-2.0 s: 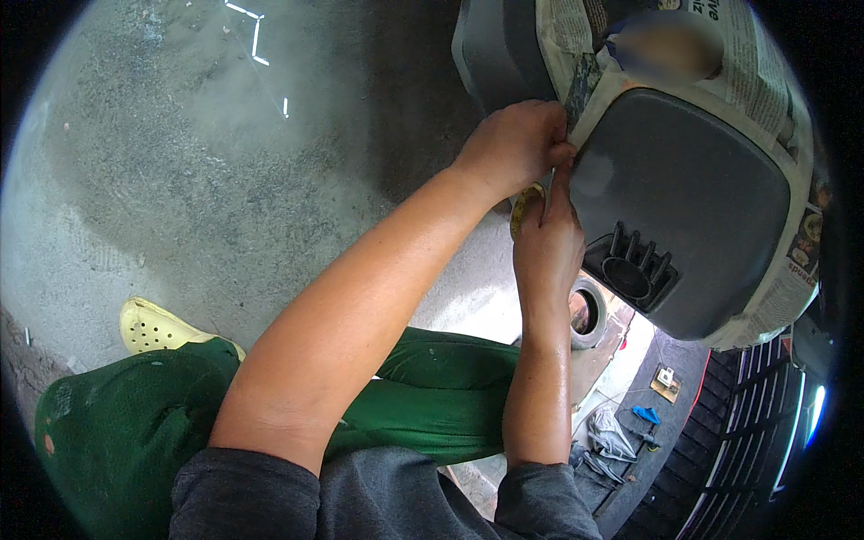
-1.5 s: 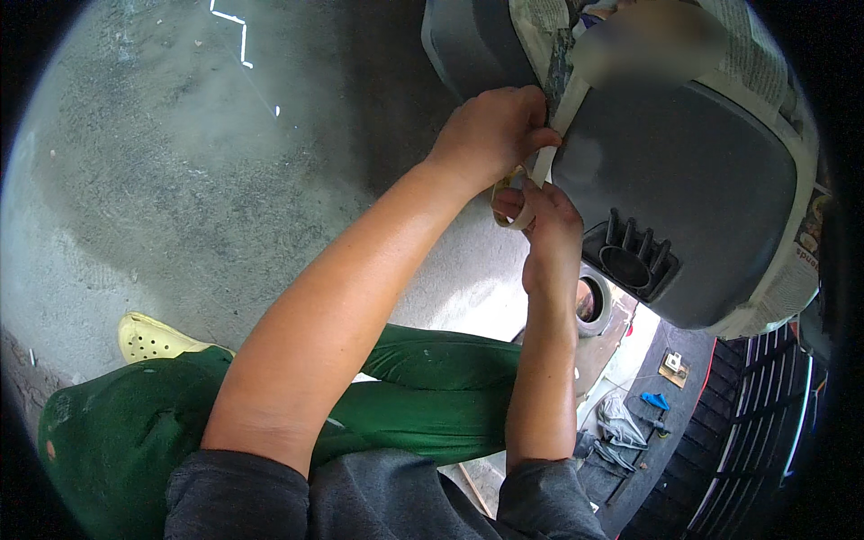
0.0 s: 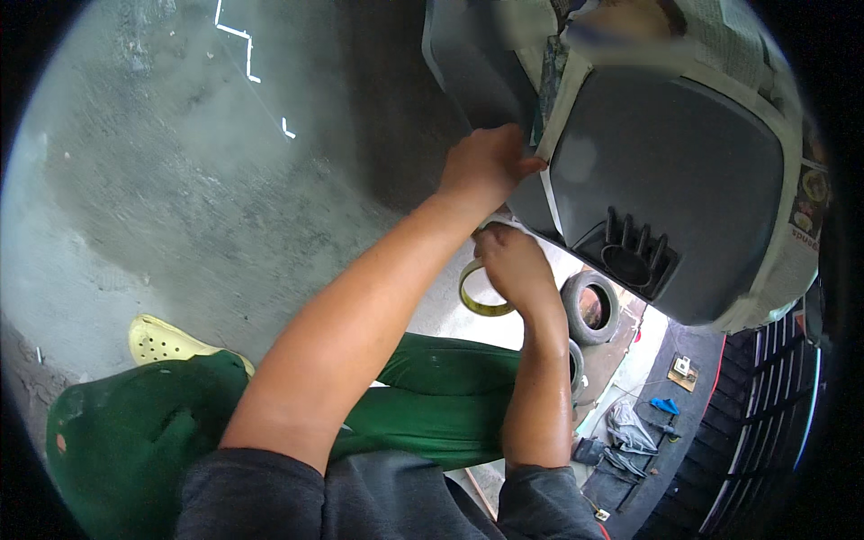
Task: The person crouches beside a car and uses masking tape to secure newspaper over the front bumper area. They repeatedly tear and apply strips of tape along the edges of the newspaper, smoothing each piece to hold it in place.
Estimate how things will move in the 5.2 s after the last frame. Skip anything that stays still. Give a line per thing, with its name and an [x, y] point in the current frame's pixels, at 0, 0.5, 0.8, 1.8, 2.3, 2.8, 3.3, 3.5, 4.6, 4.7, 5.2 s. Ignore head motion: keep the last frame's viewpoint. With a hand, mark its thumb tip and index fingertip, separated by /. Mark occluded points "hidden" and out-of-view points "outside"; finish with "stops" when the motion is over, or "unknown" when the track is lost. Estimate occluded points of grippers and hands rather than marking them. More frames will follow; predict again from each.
masking tape roll: [487, 288] [452, 133] [460, 131] [489, 229] [509, 230] [534, 232] [573, 221] [573, 227] [621, 215] [619, 212] [599, 195]
left hand: [537, 165]/[508, 154] outside outside [549, 68]/[538, 62] [561, 89]/[553, 77] [525, 132]/[520, 128] [522, 179]/[524, 161] [528, 186]/[530, 163] [598, 198]/[585, 194] [595, 203]/[579, 198] [589, 176]/[585, 154]
right hand: [482, 234]/[481, 245] [559, 83]/[476, 96] [566, 84]/[484, 94] [527, 159]/[493, 193] [473, 248]/[481, 251] [527, 254]/[538, 207] [561, 252]/[580, 209] [556, 256]/[569, 221] [574, 233]/[586, 206] [577, 232]/[588, 206] [570, 217]/[565, 196]

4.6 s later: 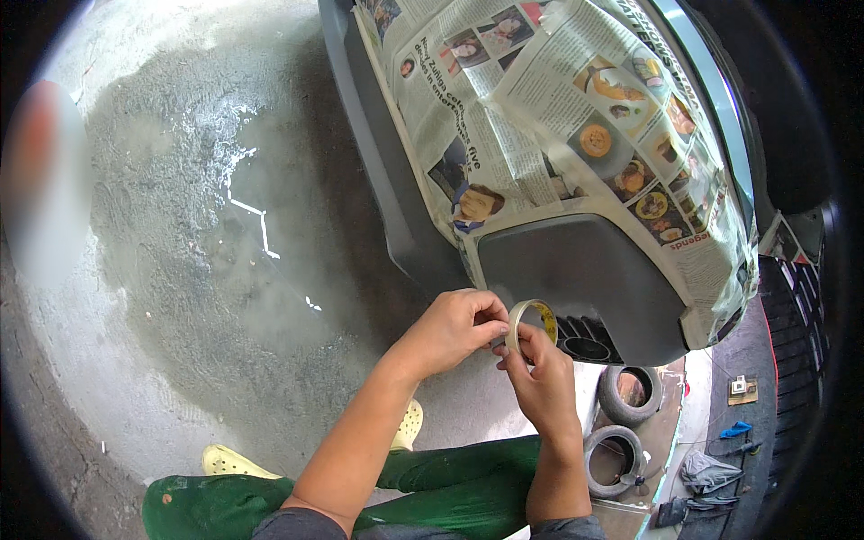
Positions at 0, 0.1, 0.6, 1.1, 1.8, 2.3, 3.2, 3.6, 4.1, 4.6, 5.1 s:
masking tape roll: [532, 328] [530, 327] [510, 323] [467, 362] [469, 363] [468, 362] [463, 367] [462, 368] [458, 369] [488, 320] [499, 307]
left hand: [505, 327]/[499, 327] [505, 331]/[498, 330] [494, 317]/[493, 302] [440, 245]/[441, 241] [474, 233]/[465, 227] [472, 234]/[468, 228] [483, 236]/[473, 231] [477, 229]/[445, 205] [486, 237]/[441, 205] [457, 269]/[443, 256] [475, 307]/[474, 297]
right hand: [505, 353]/[510, 332] [507, 352]/[510, 331] [495, 345]/[493, 332] [476, 367]/[478, 365] [464, 382]/[471, 375] [460, 384]/[467, 376] [456, 388]/[464, 384] [455, 391]/[463, 385] [451, 391]/[459, 384] [480, 356]/[478, 328] [484, 335]/[485, 323]

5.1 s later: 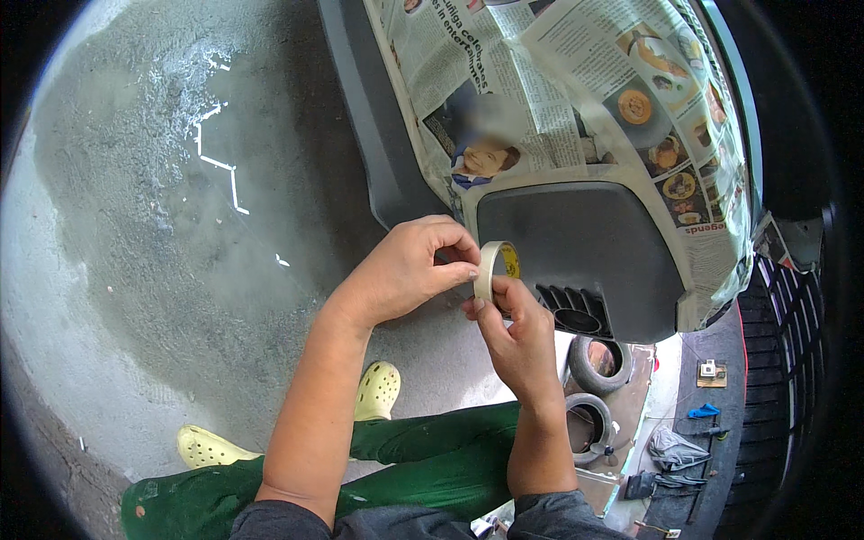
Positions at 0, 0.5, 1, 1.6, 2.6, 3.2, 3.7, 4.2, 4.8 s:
masking tape roll: [497, 271] [492, 281] [411, 308] [402, 265] [462, 281] [502, 274] [493, 282] [489, 286] [463, 271]
left hand: [471, 270]/[469, 258] [467, 247]/[477, 202] [405, 193]/[412, 170] [359, 167]/[363, 153] [428, 245]/[424, 241] [474, 268]/[477, 253] [460, 275]/[455, 270] [457, 278]/[446, 276] [455, 249]/[456, 244]
right hand: [479, 301]/[480, 288] [478, 311]/[478, 299] [465, 222]/[417, 265] [476, 198]/[421, 228] [457, 300]/[459, 272] [477, 307]/[484, 299] [471, 317]/[477, 305] [480, 320]/[480, 304] [451, 284]/[456, 279]

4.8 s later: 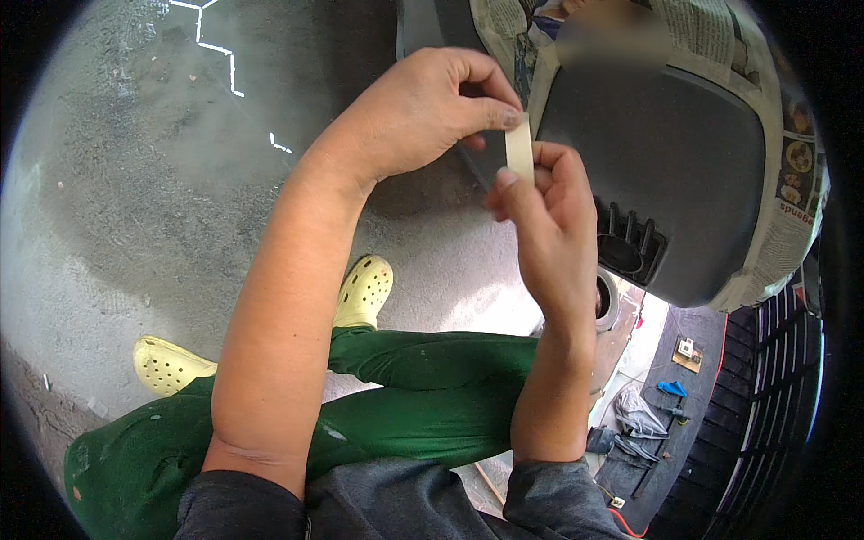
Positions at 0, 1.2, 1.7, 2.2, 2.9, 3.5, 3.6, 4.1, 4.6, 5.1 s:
masking tape roll: [520, 153] [453, 131] [457, 130] [452, 133] [445, 138] [451, 113] [455, 112] [469, 157] [469, 258] [610, 190]
left hand: [517, 118]/[516, 115] [543, 54]/[537, 45] [550, 55]/[549, 46] [554, 51]/[548, 42] [484, 24]/[466, 30] [457, 4]/[442, 16] [461, 8]/[446, 17] [536, 71]/[514, 62] [541, 46]/[503, 35] [583, 181]/[589, 160]
right hand: [501, 165]/[503, 163] [543, 87]/[520, 82] [549, 68]/[522, 49] [561, 62]/[532, 42] [546, 87]/[485, 100] [562, 68]/[490, 79] [564, 64]/[492, 77] [554, 89]/[498, 117] [480, 265]/[480, 251] [563, 229]/[584, 199]

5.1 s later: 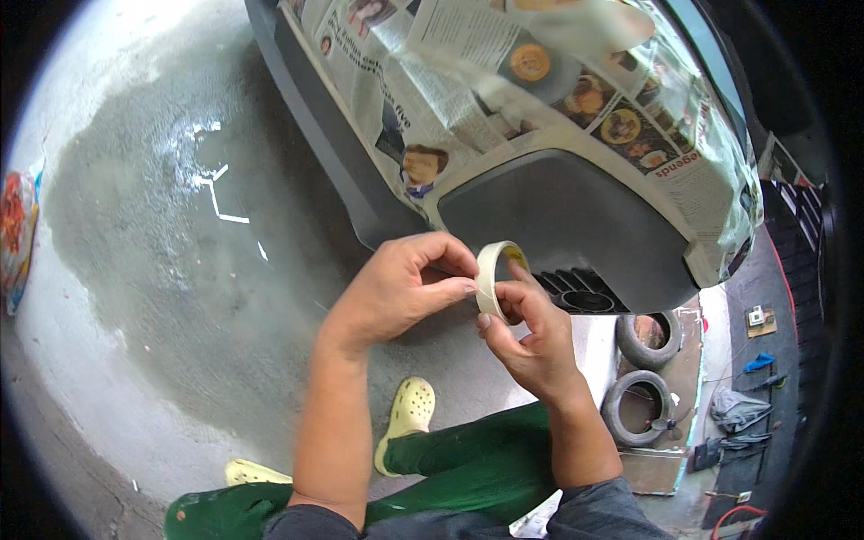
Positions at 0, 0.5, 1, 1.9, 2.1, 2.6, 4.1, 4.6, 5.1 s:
masking tape roll: [502, 281] [508, 282] [496, 280] [458, 332] [463, 320] [461, 322] [446, 376] [445, 375] [381, 299]
left hand: [471, 289]/[473, 272] [470, 288]/[466, 280] [451, 290]/[444, 283] [414, 203]/[403, 197] [432, 201]/[434, 193] [438, 194]/[436, 186] [437, 192]/[436, 171] [435, 189]/[434, 184] [428, 169]/[416, 161]
right hand: [483, 321]/[489, 295] [479, 313]/[487, 286] [472, 316]/[472, 288] [465, 349]/[465, 333] [465, 343]/[467, 332] [458, 347]/[460, 335] [433, 339]/[454, 351] [433, 341]/[451, 351] [435, 216]/[385, 261]

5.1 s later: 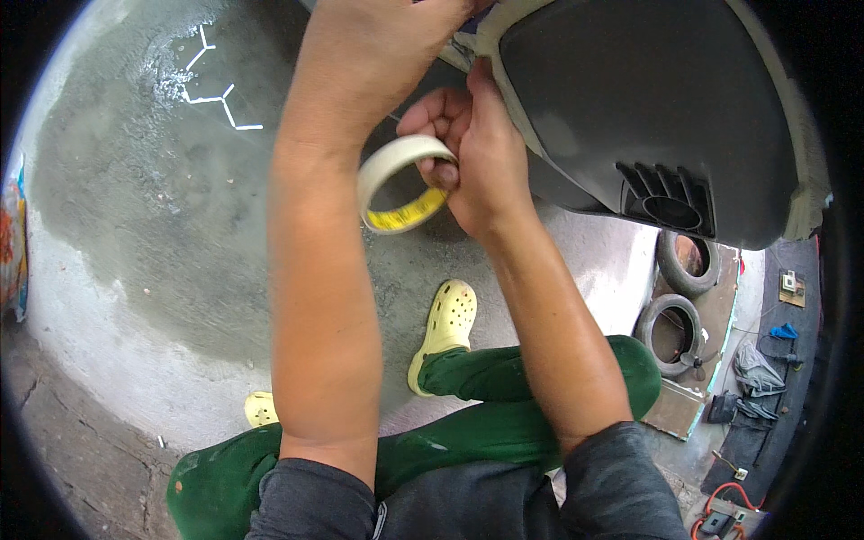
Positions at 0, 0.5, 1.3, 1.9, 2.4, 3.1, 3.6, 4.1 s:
masking tape roll: [406, 184] [390, 149] [439, 184] [526, 247] [548, 240] [573, 147] [610, 161] [619, 169]
left hand: outside [392, 18]/[382, 21] [483, 31]/[461, 28] [495, 99]/[487, 96] [499, 55]/[481, 48] [519, 137]/[520, 121] [557, 157]/[556, 148] [562, 172]/[561, 170]
right hand: [483, 64]/[410, 129] [504, 33]/[409, 84] [491, 59]/[441, 122] [542, 274]/[515, 243] [554, 260]/[534, 222] [566, 215]/[564, 168] [586, 211]/[580, 176] [591, 220]/[585, 192]

